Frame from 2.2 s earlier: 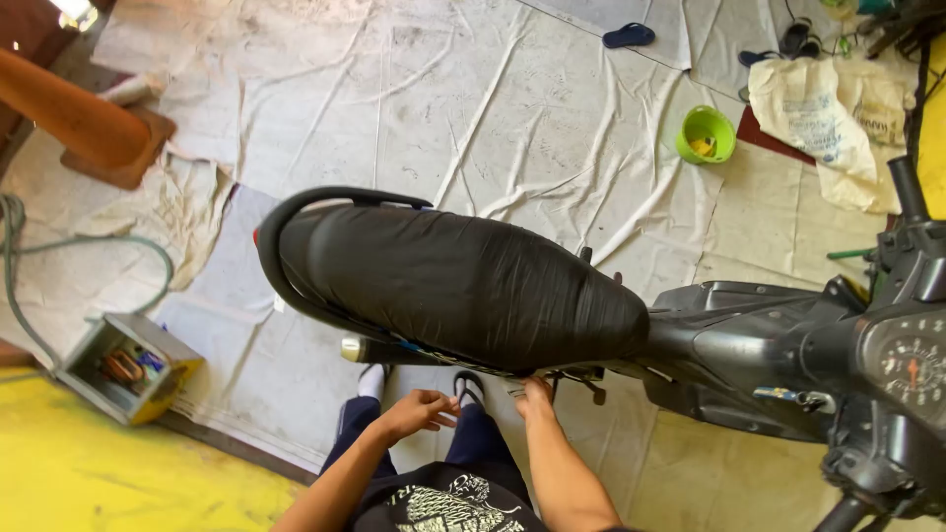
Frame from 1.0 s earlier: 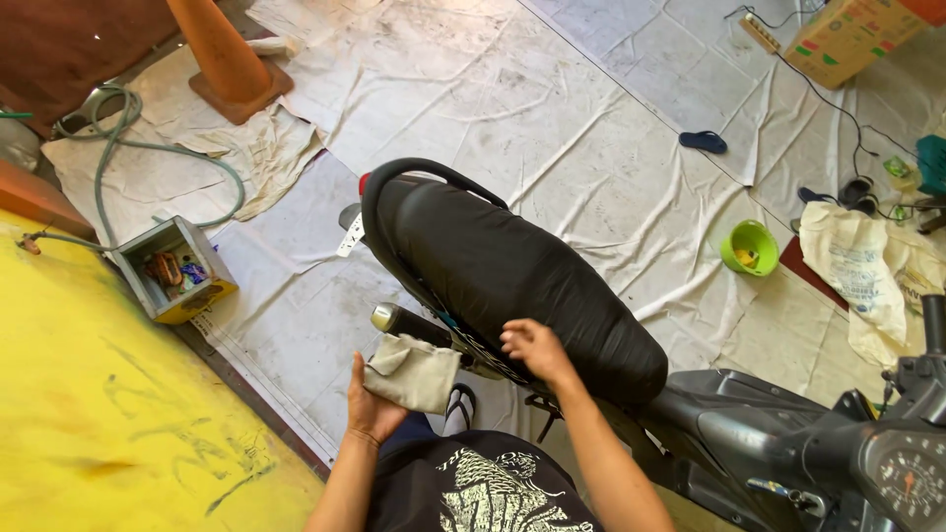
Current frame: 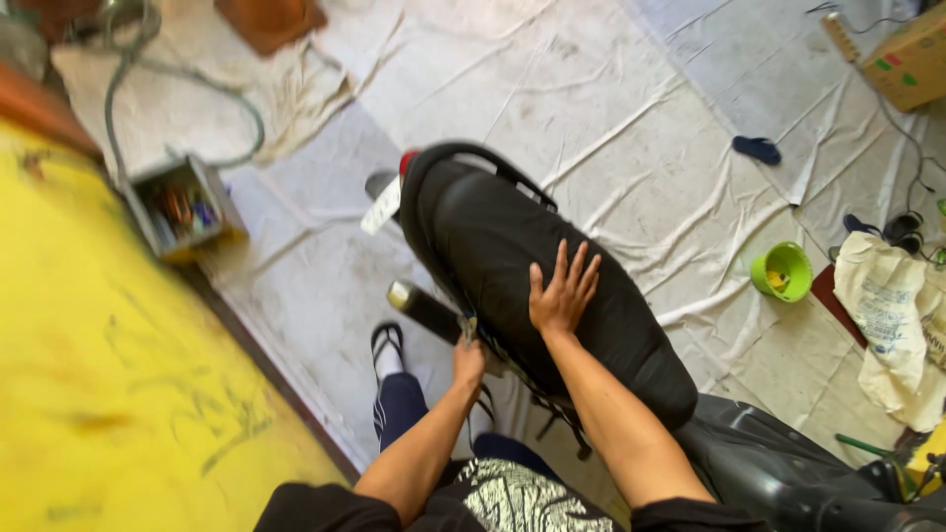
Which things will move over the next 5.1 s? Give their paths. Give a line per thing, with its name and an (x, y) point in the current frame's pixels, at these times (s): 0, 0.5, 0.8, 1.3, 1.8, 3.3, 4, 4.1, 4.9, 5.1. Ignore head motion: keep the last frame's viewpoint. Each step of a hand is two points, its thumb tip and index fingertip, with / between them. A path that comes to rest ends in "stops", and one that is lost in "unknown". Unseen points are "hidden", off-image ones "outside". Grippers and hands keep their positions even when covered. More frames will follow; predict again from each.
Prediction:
beige cleaning rag: (470, 334) (413, 264) (483, 359) (477, 336) (475, 333) (486, 340) (495, 383) (499, 376) (551, 297) (542, 289)
left hand: (477, 341)/(472, 327) (421, 259)/(408, 258) (494, 361)/(486, 356) (502, 343)/(480, 329) (496, 339)/(490, 332) (509, 357)/(500, 340) (450, 362)/(480, 347) (444, 358)/(488, 344) (575, 313)/(549, 266) (547, 285)/(543, 266)
right hand: (531, 266)/(563, 241) (520, 263)/(543, 235) (512, 270)/(532, 240) (518, 271)/(536, 244) (521, 268)/(538, 241) (526, 274)/(542, 247) (551, 365)/(554, 349) (554, 362)/(529, 359) (560, 318)/(544, 313) (572, 309)/(558, 285)

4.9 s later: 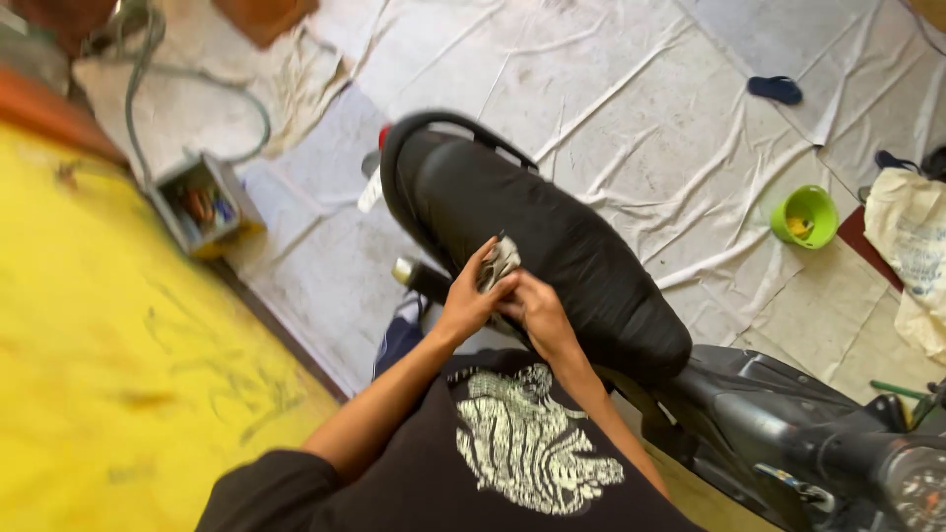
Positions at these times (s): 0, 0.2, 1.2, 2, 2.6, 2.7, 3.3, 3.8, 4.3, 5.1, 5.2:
beige cleaning rag: (500, 263) (494, 257) (576, 334) (513, 296) (569, 336) (528, 312) (566, 342) (497, 284) (519, 307) (549, 314) (552, 312)
left hand: (521, 274)/(497, 234) (498, 253)/(498, 236) (501, 190)/(505, 138) (490, 208)/(505, 142) (491, 210)/(503, 144) (490, 211)/(501, 144) (500, 175)/(498, 150) (492, 133)/(496, 140) (498, 141)/(498, 144) (498, 157)/(499, 161) (501, 153)/(502, 157)
right hand: (511, 281)/(495, 279) (521, 271)/(510, 251) (569, 320)/(578, 336) (515, 296)/(521, 296) (573, 323)/(566, 334) (539, 298)/(537, 303) (580, 352)/(570, 346) (516, 283)/(511, 278) (521, 305)/(521, 303) (561, 311)/(557, 318) (568, 317)/(568, 321)

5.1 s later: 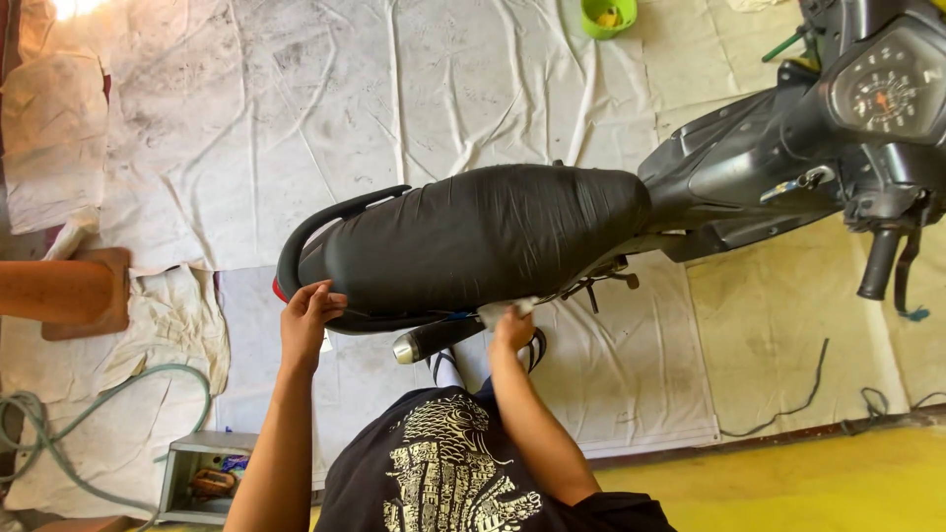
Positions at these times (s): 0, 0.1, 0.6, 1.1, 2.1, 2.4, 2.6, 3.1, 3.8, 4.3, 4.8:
beige cleaning rag: (503, 312) (502, 307) (526, 309) (571, 295) (548, 303) (483, 313) (502, 313) (558, 298) (553, 300) (556, 305) (541, 318)
left hand: (321, 286)/(328, 282) (319, 283)/(325, 279) (324, 291)/(329, 286) (327, 293)/(328, 285) (329, 295)/(330, 286) (333, 297)/(335, 287) (329, 297)/(332, 287) (331, 300)/(331, 291) (326, 303)/(326, 296) (327, 310)/(326, 303) (325, 313)/(325, 305)
right hand: (507, 302)/(511, 306) (515, 299)/(521, 299) (523, 294)/(523, 306) (576, 284)/(581, 293) (547, 288)/(560, 303) (487, 305)/(495, 308) (510, 302)/(518, 307) (551, 295)/(559, 296) (555, 292)/(566, 295) (559, 292)/(569, 299) (547, 305)/(556, 316)

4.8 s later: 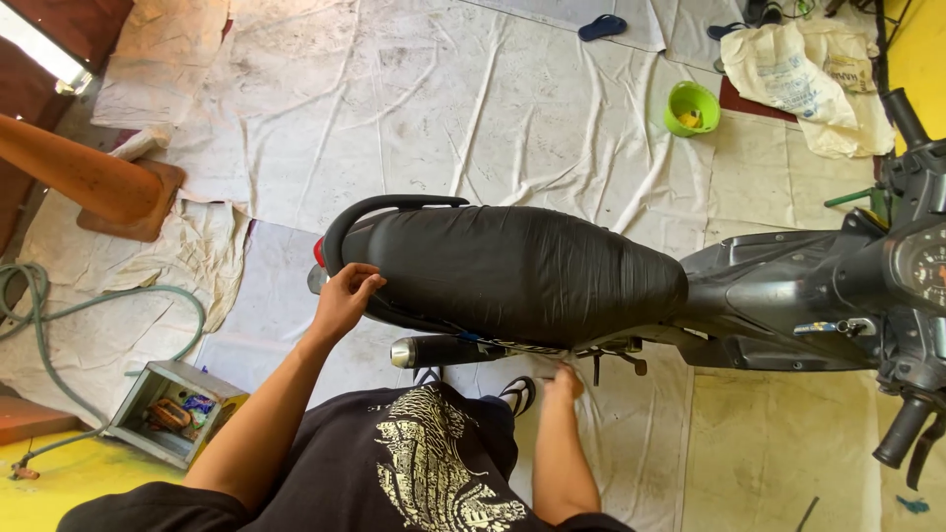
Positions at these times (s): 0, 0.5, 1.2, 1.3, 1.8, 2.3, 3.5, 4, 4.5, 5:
beige cleaning rag: (553, 368) (460, 351) (441, 363) (476, 367) (427, 362) (357, 357) (429, 356) (303, 332) (380, 353) (423, 355)
left hand: (378, 278)/(379, 273) (376, 281)/(376, 276) (353, 292)/(362, 291) (325, 303)/(338, 305) (414, 361)/(407, 365) (362, 348)/(350, 350) (441, 354)/(427, 354) (319, 330)/(311, 327) (391, 350)/(385, 353) (432, 357)/(424, 359)
right hand: (563, 357)/(567, 371) (480, 345)/(483, 347) (452, 361)/(463, 357) (486, 368)/(493, 366) (448, 347)/(451, 351) (426, 337)/(423, 338) (449, 294)/(445, 252) (447, 294)/(444, 253) (441, 294)/(438, 253) (440, 294)/(434, 252)

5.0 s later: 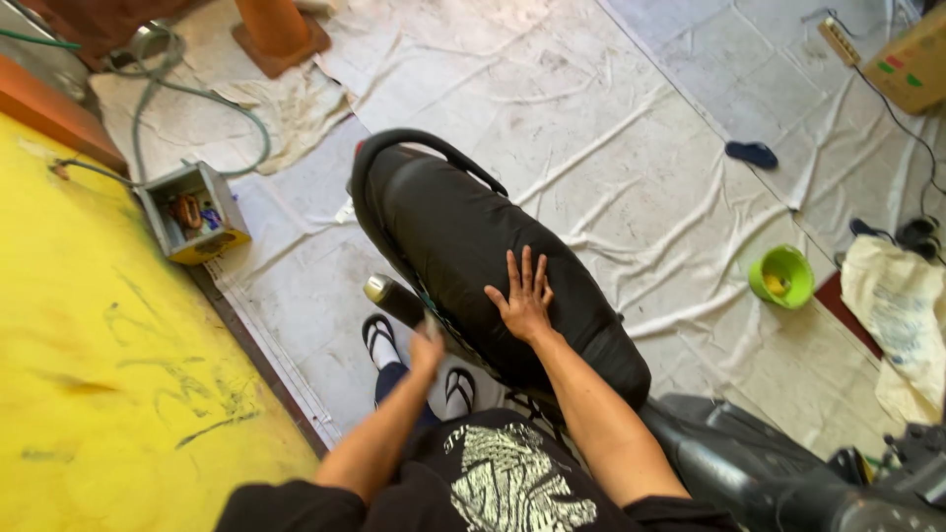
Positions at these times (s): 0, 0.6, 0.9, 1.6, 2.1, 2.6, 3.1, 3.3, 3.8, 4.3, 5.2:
beige cleaning rag: (430, 324) (402, 297) (438, 322) (388, 295) (462, 353) (442, 318) (393, 291) (375, 258) (372, 268) (456, 365) (433, 320)
left hand: (436, 331)/(428, 327) (408, 300)/(404, 292) (440, 319)/(437, 321) (392, 292)/(383, 296) (472, 367)/(465, 358) (451, 327)/(444, 324) (397, 289)/(390, 295) (385, 263)/(378, 262) (380, 269)/(377, 272) (464, 368)/(463, 366) (446, 335)/(439, 313)

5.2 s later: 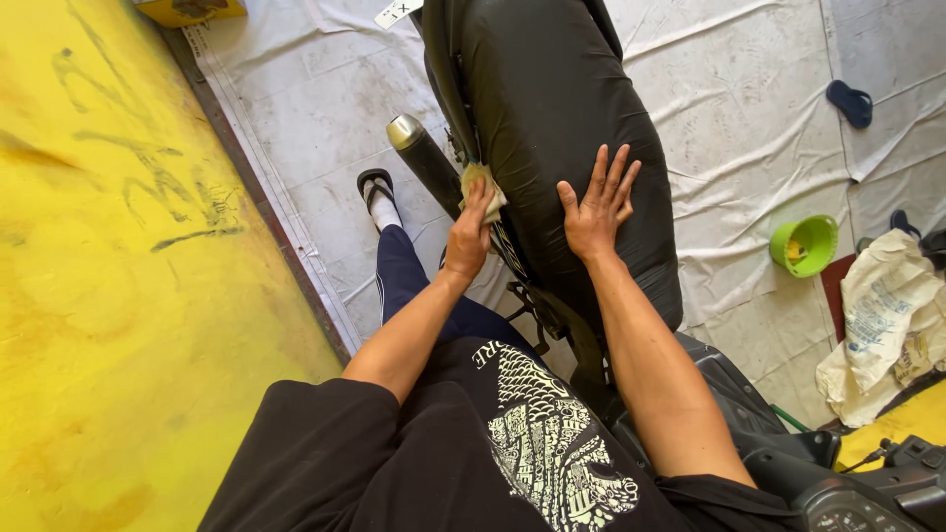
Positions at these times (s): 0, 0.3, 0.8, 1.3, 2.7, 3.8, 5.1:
beige cleaning rag: (482, 191) (475, 198) (460, 187) (512, 279) (541, 289) (549, 279) (514, 221)
left hand: (490, 212)/(493, 185) (482, 221)/(471, 195) (469, 195)/(467, 193) (517, 276)/(512, 274) (571, 107)/(571, 106) (659, 189)/(707, 156) (654, 250)/(694, 241)
right hand: (558, 183)/(602, 147) (553, 185)/(597, 151) (556, 186)/(600, 151) (561, 183)/(601, 146) (558, 279)/(553, 285) (569, 278)/(553, 288) (533, 228)/(527, 223)

